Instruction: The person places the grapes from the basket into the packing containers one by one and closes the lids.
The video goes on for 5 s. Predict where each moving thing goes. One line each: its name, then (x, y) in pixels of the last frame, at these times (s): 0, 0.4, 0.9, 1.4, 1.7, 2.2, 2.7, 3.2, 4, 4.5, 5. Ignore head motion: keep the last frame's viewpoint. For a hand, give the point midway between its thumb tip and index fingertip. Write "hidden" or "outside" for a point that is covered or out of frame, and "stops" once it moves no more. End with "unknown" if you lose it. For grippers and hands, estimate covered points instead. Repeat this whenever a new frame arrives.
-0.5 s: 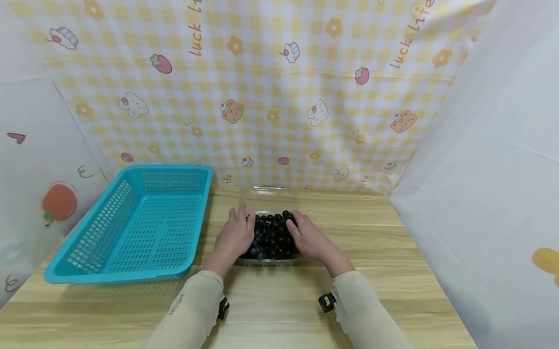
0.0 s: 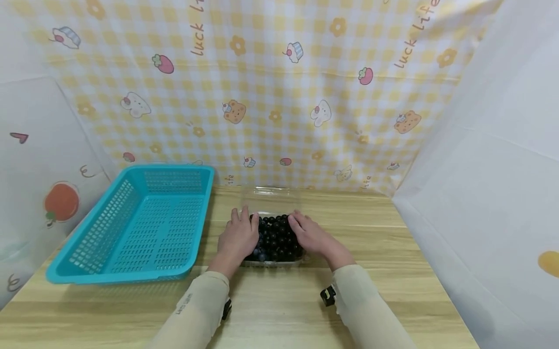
left hand: (248, 210) (249, 211) (248, 211) (246, 208) (240, 200) (237, 192) (230, 179) (236, 228) (232, 242) (232, 244) (224, 248)
right hand: (287, 216) (285, 219) (284, 220) (295, 211) (300, 210) (301, 199) (314, 193) (309, 227) (306, 244) stops

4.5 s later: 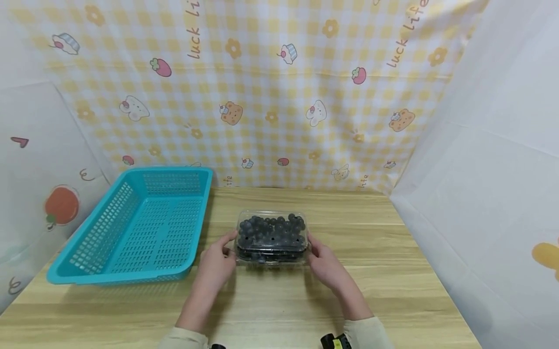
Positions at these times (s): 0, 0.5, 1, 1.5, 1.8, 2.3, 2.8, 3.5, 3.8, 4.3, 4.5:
clear plastic clamshell container: (272, 238) (271, 237) (271, 237) (271, 233) (271, 232) (271, 229) stops
bunch of dark grapes: (272, 238) (271, 237) (271, 235) (271, 231) (271, 230) (271, 227) stops
left hand: (230, 243) (222, 247) (228, 257) (230, 254) (231, 253) (232, 250) stops

